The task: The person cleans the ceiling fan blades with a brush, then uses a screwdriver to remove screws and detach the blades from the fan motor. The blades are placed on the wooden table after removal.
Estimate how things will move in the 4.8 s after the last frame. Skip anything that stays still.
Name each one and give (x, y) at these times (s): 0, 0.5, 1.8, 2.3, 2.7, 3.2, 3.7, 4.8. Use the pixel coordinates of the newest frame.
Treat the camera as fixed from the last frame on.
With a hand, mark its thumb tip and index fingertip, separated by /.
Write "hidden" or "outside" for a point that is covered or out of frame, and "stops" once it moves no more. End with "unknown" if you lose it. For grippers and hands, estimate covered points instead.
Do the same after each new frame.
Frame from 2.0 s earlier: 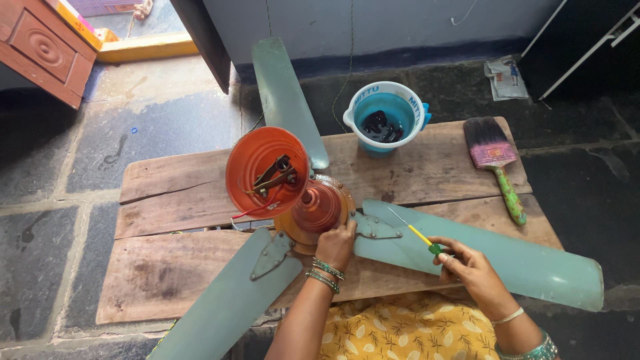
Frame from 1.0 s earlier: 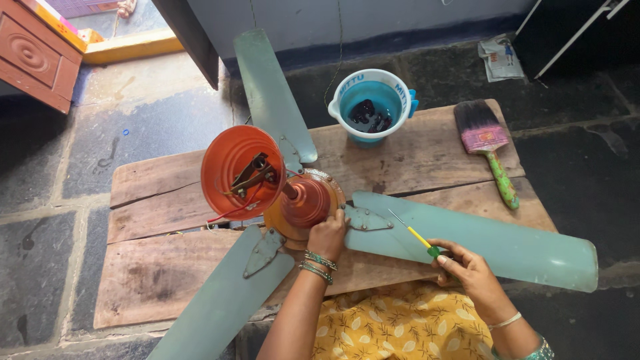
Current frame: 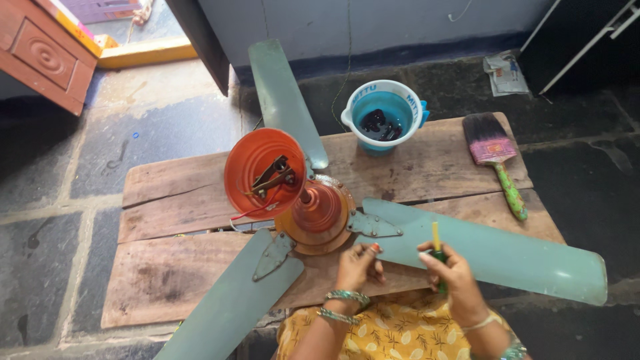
green and yellow screwdriver: (437, 250) (421, 231) (449, 181) (398, 278) (398, 301) (400, 291) (393, 240) (359, 209)
left hand: (376, 244)/(379, 252) (378, 247)/(385, 251) (342, 258)/(350, 258) (354, 266)/(359, 279) (348, 285)/(346, 303) (345, 278)/(350, 291) (339, 258)/(339, 249) (336, 264)/(346, 235)
right hand: (420, 261)/(416, 250) (414, 239)/(415, 237) (443, 194)/(442, 189) (409, 291)/(398, 281) (415, 314)/(401, 291) (424, 296)/(416, 284) (413, 243)/(410, 238) (362, 211)/(362, 201)

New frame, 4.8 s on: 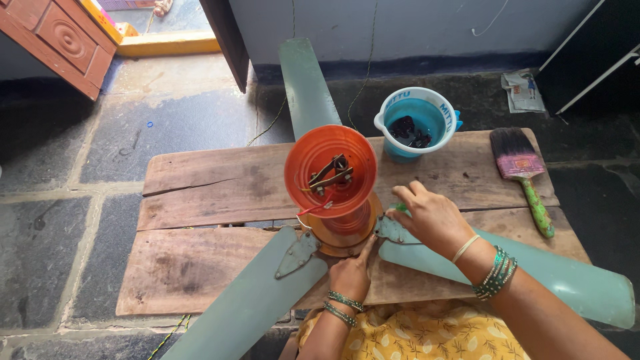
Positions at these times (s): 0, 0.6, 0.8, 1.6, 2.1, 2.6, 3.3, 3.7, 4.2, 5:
green and yellow screwdriver: (397, 209) (393, 213) (394, 212) (412, 222) (362, 267) (372, 281) (380, 276) (380, 277) (378, 283) (374, 284)
left hand: (361, 264)/(374, 235) (361, 264)/(374, 235) (360, 265)/(374, 234) (367, 264)/(371, 235) (369, 259)/(387, 264) (376, 269)/(383, 269) (385, 260)/(394, 265) (385, 261)/(395, 266) (386, 267)/(394, 270) (384, 267)/(386, 263)
right hand: (401, 211)/(401, 201) (402, 210)/(404, 202) (404, 211)/(404, 205) (430, 228)/(422, 222) (387, 278)/(383, 261) (381, 217)/(386, 215) (384, 222)/(380, 216) (386, 221)/(380, 215) (467, 186)/(471, 182) (482, 196)/(484, 187)

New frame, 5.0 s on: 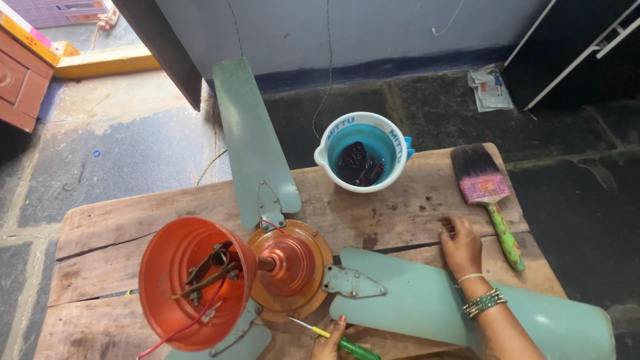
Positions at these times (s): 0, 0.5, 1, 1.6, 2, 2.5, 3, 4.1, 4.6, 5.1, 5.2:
green and yellow screwdriver: (331, 337) (330, 338) (324, 342) (325, 340) (329, 340) outside outside outside outside outside outside
pale green fan blade: (468, 307) (468, 307) (468, 307) (468, 307) (457, 325) outside outside (76, 335) (113, 284) (91, 303) (91, 303)
small dark screw: (422, 208) (425, 193) (423, 196) stops
left hand: (341, 317)/(345, 308) (344, 318)/(350, 308) (345, 318)/(351, 311) (341, 320)/(347, 312) (336, 320)/(344, 317) outside outside outside outside outside outside
right hand: (442, 229)/(443, 218) (432, 216)/(424, 192) (424, 198)/(422, 195) (442, 215)/(448, 210) (447, 291)/(449, 286) (460, 341)/(455, 342) outside (296, 338)/(288, 328) (324, 335)/(317, 331) outside/(301, 359) outside

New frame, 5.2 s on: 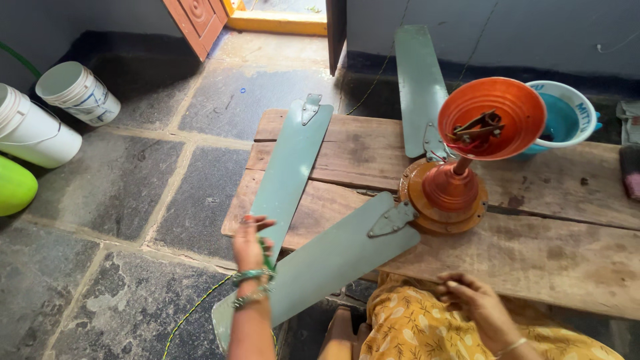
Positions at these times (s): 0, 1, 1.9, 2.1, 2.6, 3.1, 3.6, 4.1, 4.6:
green and yellow screwdriver: (264, 248) (450, 299) (485, 314) (502, 306) (481, 225) (450, 215) (448, 216) (443, 214) (442, 212)
left hand: (250, 218)/(265, 222) (394, 277)/(409, 285) (424, 307)/(424, 318) (438, 303)/(437, 311) (409, 261)/(411, 254) (413, 247)/(412, 228) (415, 228)/(419, 212) (426, 225)/(428, 218) (414, 233)/(418, 218)
right hand: (452, 282)/(439, 278) (490, 303)/(471, 305) (526, 318)/(511, 305) (515, 311)/(503, 294) (475, 227)/(476, 216) (442, 217)/(445, 206) (442, 217)/(447, 208) (445, 221)/(454, 206) (452, 220)/(449, 204)

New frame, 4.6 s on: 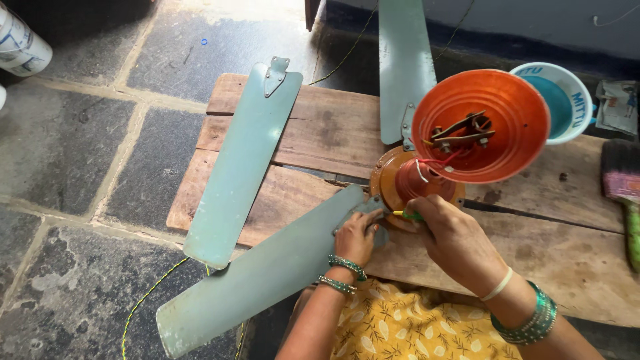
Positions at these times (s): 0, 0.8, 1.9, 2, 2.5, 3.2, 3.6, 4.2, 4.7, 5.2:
green and yellow screwdriver: (406, 214) (397, 219) (401, 221) (398, 217) (410, 220) (422, 223) (445, 238) (454, 249) (514, 243) (609, 177)
small dark screw: hidden hidden hidden hidden hidden hidden hidden (434, 251) (494, 243) (573, 182)
left hand: (377, 225)/(382, 209) (395, 219)/(399, 204) (398, 220)/(399, 209) (399, 220)/(401, 208) (400, 221)/(400, 214) (379, 217)/(382, 207) (381, 214)/(381, 210) (410, 229)/(407, 229) (456, 251)/(458, 250) (427, 251)/(428, 253)
right hand: (416, 224)/(414, 206) (403, 234)/(393, 213) (412, 237)/(401, 212) (417, 237)/(401, 214) (418, 244)/(401, 219) (447, 240)/(431, 215) (456, 257)/(454, 238) (434, 256)/(434, 249) (498, 245)/(500, 238) (576, 183)/(578, 184)

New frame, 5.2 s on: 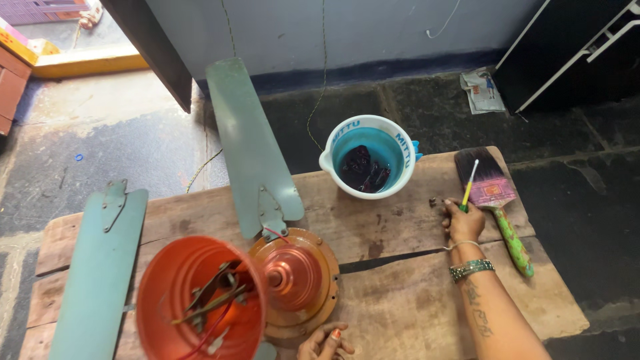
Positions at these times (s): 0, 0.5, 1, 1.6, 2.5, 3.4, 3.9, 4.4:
green and yellow screwdriver: (468, 190) (474, 201) (441, 294) outside outside (247, 351) outside (224, 352)
left hand: (337, 329)/(342, 327) (337, 335)/(344, 332) (319, 355)/(327, 348) outside outside/(247, 359) (242, 334)/(235, 310) (239, 333)/(243, 319) (218, 340)/(232, 317)
right hand: (446, 203)/(448, 203) (450, 215)/(452, 209) (432, 295)/(425, 288) outside outside (246, 353)/(256, 339) outside/(227, 347) outside/(226, 343)

